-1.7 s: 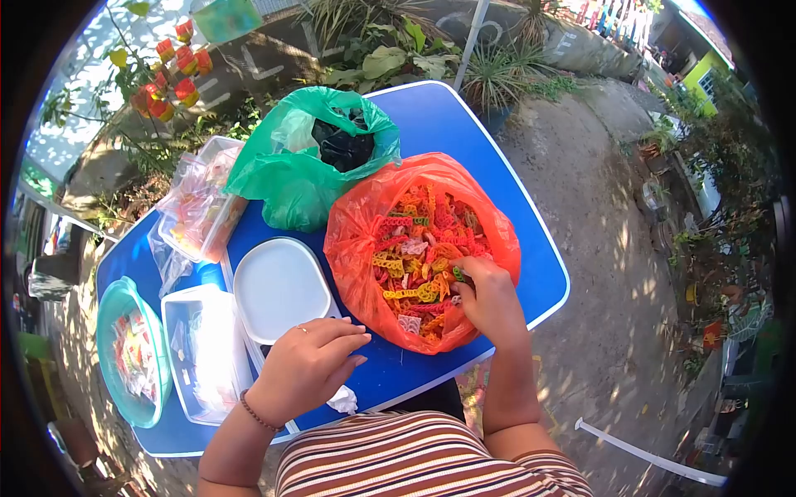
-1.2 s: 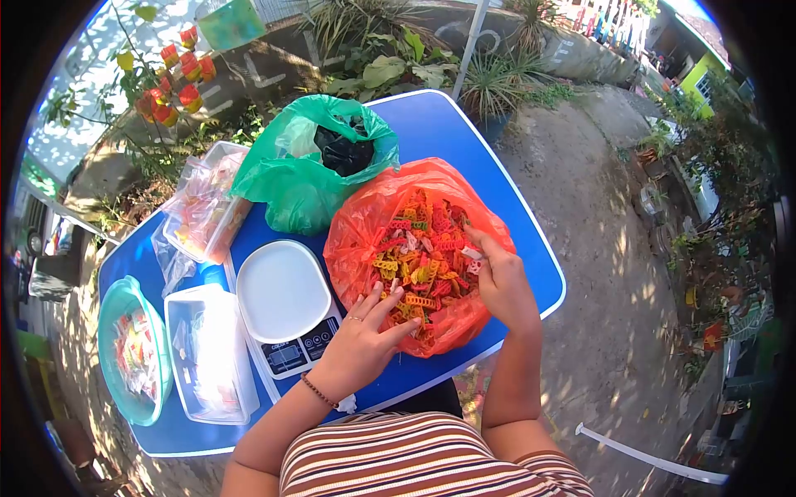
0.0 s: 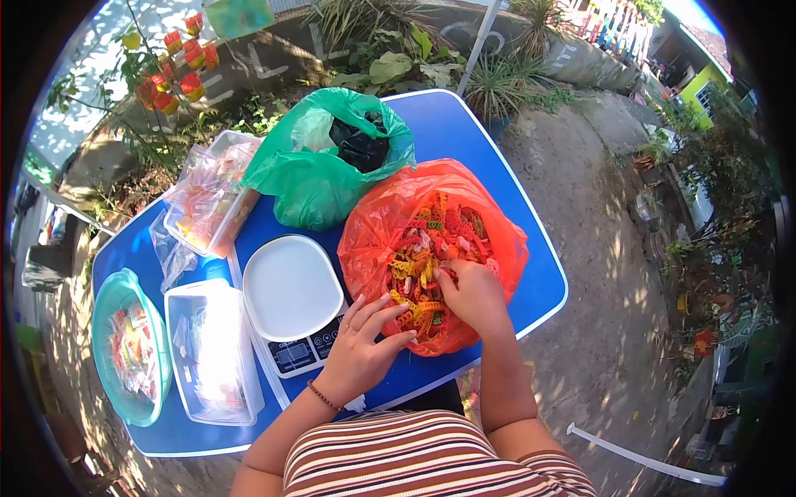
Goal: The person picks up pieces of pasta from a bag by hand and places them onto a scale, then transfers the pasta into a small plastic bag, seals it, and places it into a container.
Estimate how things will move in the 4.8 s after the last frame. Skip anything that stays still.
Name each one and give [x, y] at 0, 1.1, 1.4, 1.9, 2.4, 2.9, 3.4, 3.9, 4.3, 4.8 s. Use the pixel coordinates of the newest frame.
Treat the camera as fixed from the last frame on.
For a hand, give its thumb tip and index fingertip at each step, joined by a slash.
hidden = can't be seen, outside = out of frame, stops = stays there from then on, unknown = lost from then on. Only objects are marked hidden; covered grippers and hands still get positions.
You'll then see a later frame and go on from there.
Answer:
yellow pasta piece: hidden [328, 285] [284, 285] stops
red pasta piece: hidden [336, 294] [318, 301] [293, 312] stops
left hand: [401, 347]/[412, 337] [319, 348]/[311, 328] [289, 357]/[278, 338] [273, 346]/[266, 327] [278, 346]/[272, 327] [400, 332]/[410, 311] [417, 301]/[423, 270] [407, 325]/[419, 306] [398, 331]/[408, 312] [395, 339]/[405, 322]
right hand: [437, 273]/[446, 273] [316, 299]/[336, 300] [278, 297]/[286, 280] [355, 272]/[343, 248] [377, 284]/[360, 268] [454, 296]/[450, 275] [467, 284]/[463, 257] [436, 293]/[431, 277] [437, 277]/[437, 266] [404, 273]/[411, 266]

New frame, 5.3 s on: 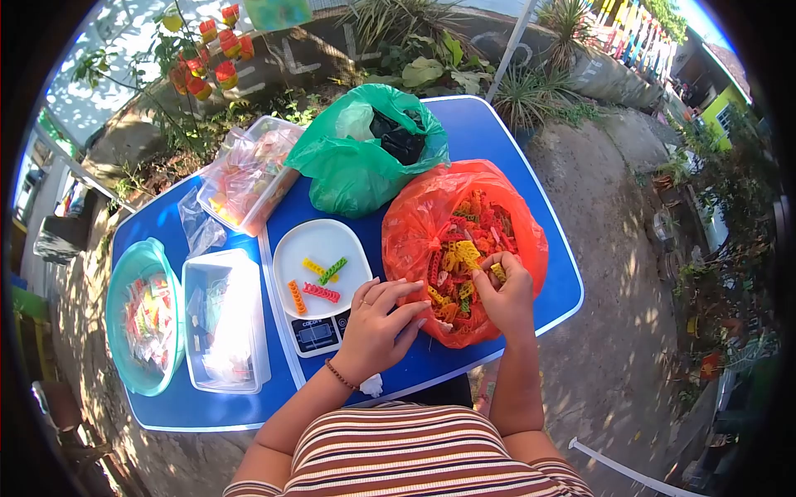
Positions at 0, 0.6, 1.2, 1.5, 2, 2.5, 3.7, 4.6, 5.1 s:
pale yellow pasta piece: [498, 272] [469, 289] [367, 293] [324, 278] [330, 273] [330, 273] [330, 273] [331, 272] [377, 260]
yellow pasta piece: hidden [445, 281] [348, 288] [325, 289] stops
left hand: [416, 324]/[427, 305] [407, 327]/[418, 308] [343, 321]/[341, 297] [300, 330]/[292, 309] [280, 332]/[272, 312] [273, 333]/[266, 314] [296, 346]/[297, 337] stops
right hand: [475, 271]/[483, 270] [445, 293]/[457, 286] [354, 300]/[363, 288] [336, 287]/[319, 262] [345, 276]/[336, 263] [368, 296]/[363, 289] [352, 304]/[346, 293] [341, 286]/[342, 278] [390, 256]/[389, 245]

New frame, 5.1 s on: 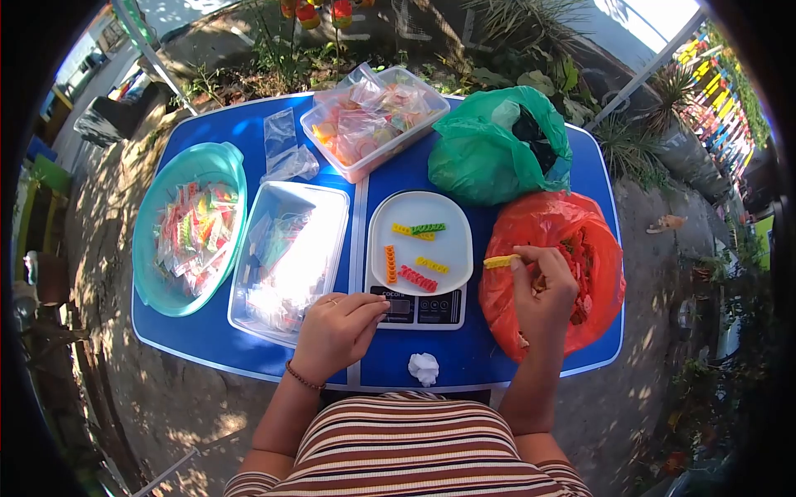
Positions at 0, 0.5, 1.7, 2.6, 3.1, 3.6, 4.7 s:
left hand: [378, 318]/[383, 308] [379, 316]/[384, 305] [377, 315]/[381, 302] [377, 314]/[382, 301] [354, 305]/[359, 295] [278, 300]/[276, 288] [287, 286]/[306, 266]
right hand: [516, 262]/[518, 252] [499, 270]/[502, 257] [445, 274]/[445, 264] [461, 295]/[464, 282] [443, 303]/[442, 291] [332, 299]/[324, 287] [328, 329]/[323, 324]

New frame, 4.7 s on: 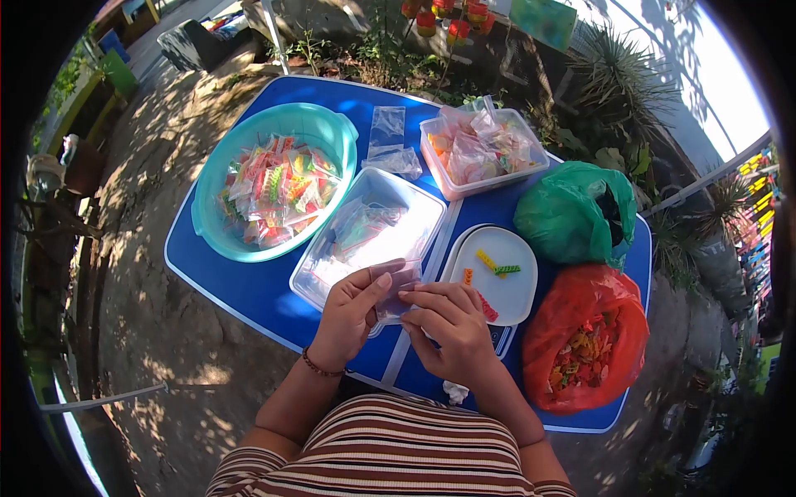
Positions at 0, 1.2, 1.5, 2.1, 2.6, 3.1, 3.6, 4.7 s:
orange pasta piece: [468, 278] [468, 278] [468, 278] [468, 278] [488, 304] [462, 342] [478, 328] hidden
red pasta piece: [488, 308] [493, 336] [483, 343] [458, 346] [441, 351] [442, 332] [441, 336] [456, 354]
small clear plastic bag: [396, 288] [467, 350] [470, 358] [456, 340] [446, 343] [447, 323] [446, 325] [460, 345]
left hand: [383, 273]/[402, 262] [475, 357]/[474, 336] [476, 356]/[481, 343] [456, 323]/[462, 325] [456, 330]/[459, 323] [459, 315]/[453, 309] [455, 320]/[451, 310] [461, 323]/[473, 330]
right hand: [409, 326]/[409, 319] [510, 334]/[510, 326] [496, 340]/[501, 333] [486, 304]/[490, 295] [487, 306]/[492, 282] [492, 323]/[494, 316] [483, 334]/[487, 325] [484, 337]/[483, 325]

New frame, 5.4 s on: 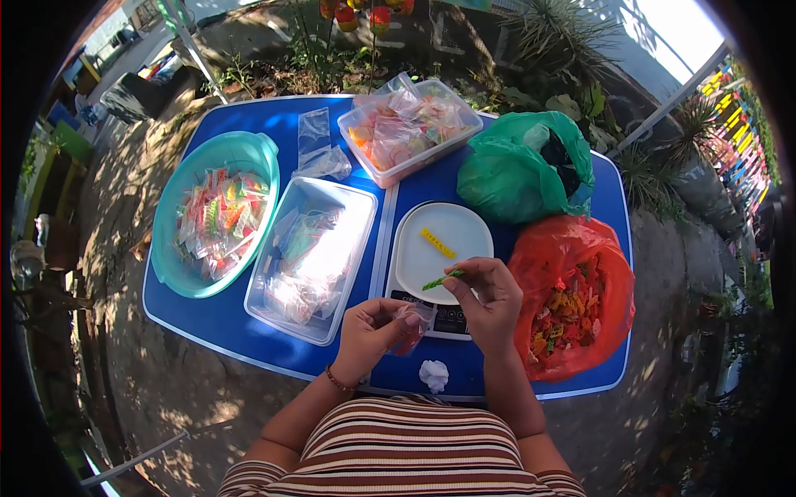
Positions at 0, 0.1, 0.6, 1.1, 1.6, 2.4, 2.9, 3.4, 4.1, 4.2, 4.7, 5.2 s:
green pasta piece: [442, 280] [438, 295] [426, 310] [404, 333] hidden hidden hidden hidden hidden hidden hidden hidden
yellow pasta piece: [438, 244] [438, 244] [438, 244] [438, 244] [440, 276] [442, 328] [432, 340] [433, 340] [435, 332] [435, 331] [436, 325] [234, 293]
red pasta piece: [405, 340] [411, 340] [419, 346] [419, 342] [412, 344] [425, 351] [434, 356] [430, 351] hidden hidden hidden [265, 278]
small clear plastic bag: [410, 328] [415, 329] [419, 335] [417, 328] [410, 330] [431, 338] [428, 346] [430, 337] [442, 344] [445, 339] [438, 331] [259, 289]
left hand: [411, 316]/[412, 309] [417, 318]/[418, 310] [417, 314]/[427, 306] [403, 304]/[421, 303] [419, 325]/[414, 311] [437, 344]/[445, 328] [420, 319]/[442, 316] [417, 324]/[426, 318] [439, 346]/[439, 339] [439, 347]/[441, 339] [435, 355]/[437, 335] [269, 320]/[257, 304]
right hand: [447, 281]/[458, 266] [448, 295]/[460, 281] [432, 308]/[446, 302] [434, 294]/[430, 285] [456, 289]/[458, 279] [454, 325]/[460, 315] [437, 338]/[437, 326] [453, 337]/[461, 331] [452, 343]/[460, 341] [448, 345]/[457, 341] [449, 347]/[445, 331] [287, 318]/[270, 303]

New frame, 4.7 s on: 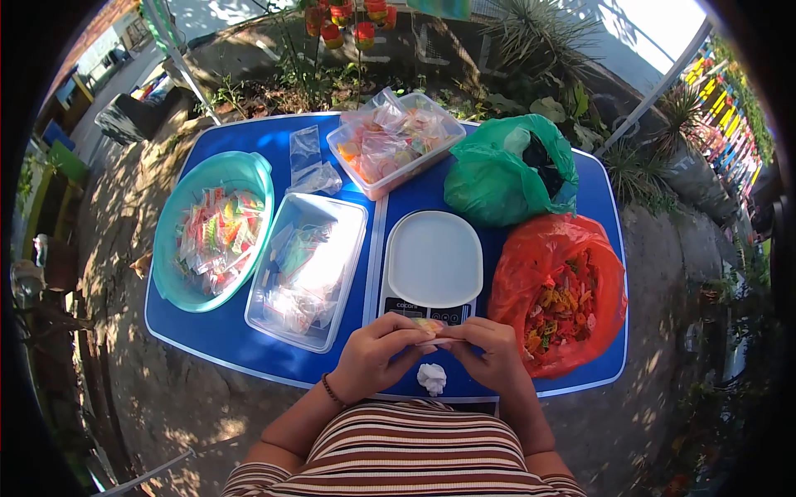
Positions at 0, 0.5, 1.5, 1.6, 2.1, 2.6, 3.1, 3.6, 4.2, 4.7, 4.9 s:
yellow pasta piece: [427, 324] [241, 301] hidden hidden hidden hidden hidden hidden hidden hidden hidden
small clear plastic bag: [430, 332] [258, 299] hidden hidden hidden hidden hidden hidden hidden hidden hidden
left hand: [428, 355]/[430, 336] [269, 329]/[257, 314] [433, 336]/[441, 303] [468, 343]/[483, 311] [518, 355]/[541, 328] [518, 348]/[519, 289] [528, 349]/[530, 282] [527, 345]/[531, 284] [530, 342]/[546, 315] [526, 344]/[540, 322] [522, 342]/[535, 321]
right hand: [442, 347]/[438, 332] [286, 325]/[269, 311] [460, 323]/[469, 296] [494, 330]/[508, 304] [561, 333]/[573, 315] [546, 317]/[548, 298] [567, 287]/[570, 265] [555, 311]/[558, 302] [574, 310]/[580, 298] [549, 289]/[554, 283] [556, 294]/[559, 279]

